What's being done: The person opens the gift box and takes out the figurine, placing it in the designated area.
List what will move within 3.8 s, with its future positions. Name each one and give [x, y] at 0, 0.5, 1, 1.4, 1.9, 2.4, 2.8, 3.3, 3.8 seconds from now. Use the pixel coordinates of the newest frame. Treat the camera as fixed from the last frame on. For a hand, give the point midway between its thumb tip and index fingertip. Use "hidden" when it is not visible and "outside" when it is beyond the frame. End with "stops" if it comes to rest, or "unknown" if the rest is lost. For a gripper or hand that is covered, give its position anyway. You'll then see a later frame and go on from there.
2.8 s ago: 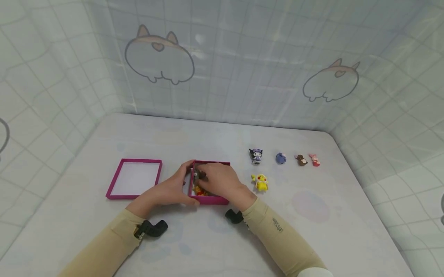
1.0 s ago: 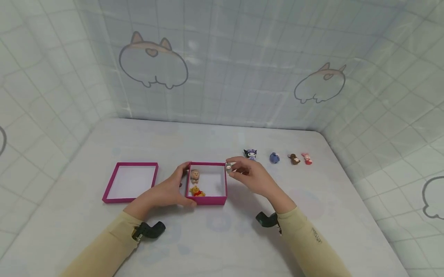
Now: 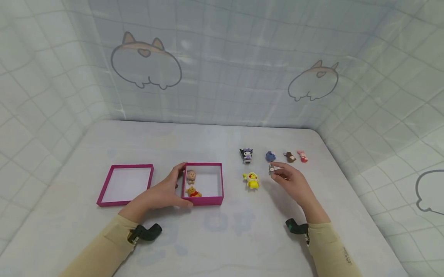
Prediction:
small gray figurine: [272, 169] [275, 172] [277, 176] [276, 178] stops
right hand: [265, 171] [269, 172] [271, 177] [270, 180] [271, 180] [271, 180] [270, 180] [272, 178] [263, 167]

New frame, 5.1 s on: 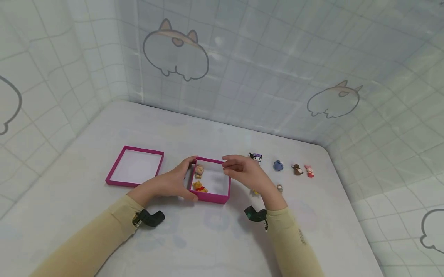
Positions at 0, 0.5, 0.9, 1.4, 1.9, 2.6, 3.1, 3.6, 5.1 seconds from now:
Winnie the Pooh figurine: [200, 188] [200, 188] [200, 188] [200, 188] [199, 186] [197, 185] [199, 184] [200, 184] [205, 167]
right hand: [217, 167] [202, 174] [195, 181] [195, 187] [194, 187] [192, 187] [193, 184] [194, 186] [198, 168]

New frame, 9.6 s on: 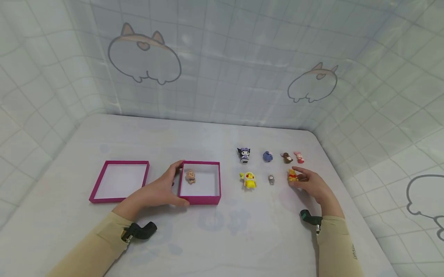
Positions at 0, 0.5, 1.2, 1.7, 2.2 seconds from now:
right hand: [286, 176] [286, 177] [288, 177] [294, 173] [279, 160]

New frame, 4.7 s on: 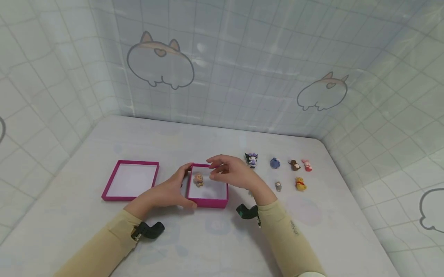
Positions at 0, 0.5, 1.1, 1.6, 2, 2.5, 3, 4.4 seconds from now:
small beige animal figurine: [198, 180] [198, 180] [199, 179] [199, 179] [199, 180] [198, 182] [198, 183] [207, 172]
right hand: [202, 171] [194, 177] [187, 182] [189, 183] [190, 182] [191, 187] [191, 187] [196, 175]

